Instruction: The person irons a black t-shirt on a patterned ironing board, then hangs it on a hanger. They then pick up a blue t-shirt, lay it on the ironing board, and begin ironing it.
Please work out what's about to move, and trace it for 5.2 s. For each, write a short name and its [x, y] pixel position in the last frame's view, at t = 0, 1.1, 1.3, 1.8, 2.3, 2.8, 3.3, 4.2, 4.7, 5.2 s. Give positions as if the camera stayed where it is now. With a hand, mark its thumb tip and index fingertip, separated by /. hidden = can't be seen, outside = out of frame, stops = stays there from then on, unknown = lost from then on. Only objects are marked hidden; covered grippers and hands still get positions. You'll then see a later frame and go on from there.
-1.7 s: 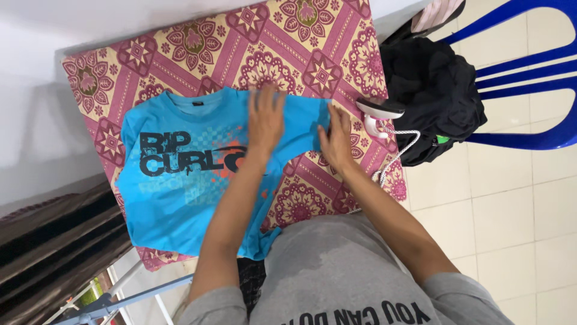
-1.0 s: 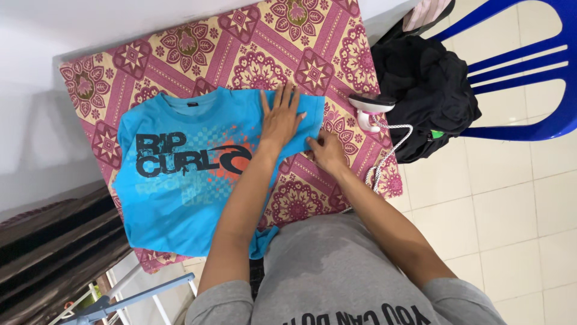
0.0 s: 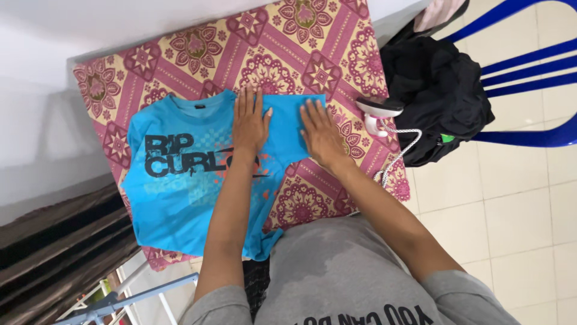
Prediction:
white and pink clothes iron: [378, 114] [378, 114] [378, 114] [386, 110] [286, 139] [285, 140] [288, 149] [279, 124] [281, 122] [285, 122]
left hand: [270, 109]/[257, 87] [327, 124]/[319, 97] [324, 124]/[313, 99] [268, 133]/[254, 114] [264, 136]/[253, 116] stops
right hand: [303, 130]/[304, 106] [325, 163]/[332, 137] [348, 163]/[366, 152] [376, 126]/[382, 118] [279, 128]/[279, 111] [275, 128]/[274, 114] [278, 137]/[279, 123] [270, 112]/[271, 99] [271, 112]/[273, 98] [276, 112]/[278, 98]

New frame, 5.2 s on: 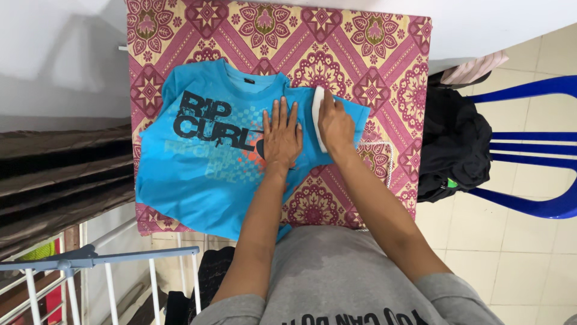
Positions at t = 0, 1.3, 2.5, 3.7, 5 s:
white and pink clothes iron: [324, 119] [343, 141] [363, 133] [359, 141] [356, 131]
left hand: [298, 125]/[294, 103] [299, 125]/[295, 103] [329, 126]/[324, 103] [324, 149]/[317, 124] [323, 148]/[316, 124]
right hand: [322, 106]/[328, 94] [345, 126]/[351, 114] [369, 120]/[379, 106] [366, 129]/[374, 116] [362, 117]/[368, 106]

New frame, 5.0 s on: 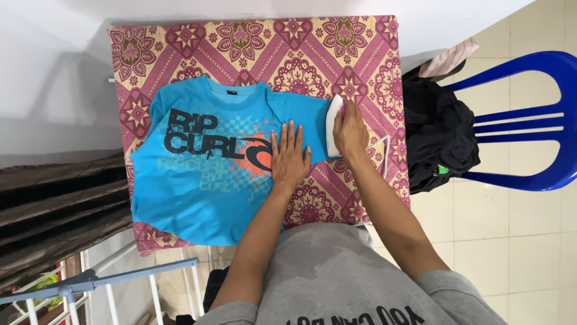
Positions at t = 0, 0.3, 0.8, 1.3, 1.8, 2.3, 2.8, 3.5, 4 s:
white and pink clothes iron: [338, 126] [333, 143] [327, 140] [319, 142] [300, 132] [296, 123] [293, 118] [296, 136] [297, 139]
left hand: [308, 147]/[299, 124] [308, 147]/[299, 124] [308, 149]/[299, 127] [298, 139]/[289, 119] [283, 125]/[276, 106] stops
right hand: [341, 112]/[346, 101] [335, 126]/[341, 115] [326, 125]/[331, 112] [319, 128]/[322, 114] [296, 118]/[298, 104] [293, 110]/[294, 96] [292, 106]/[295, 94] [291, 122]/[292, 109] [292, 128]/[294, 114]

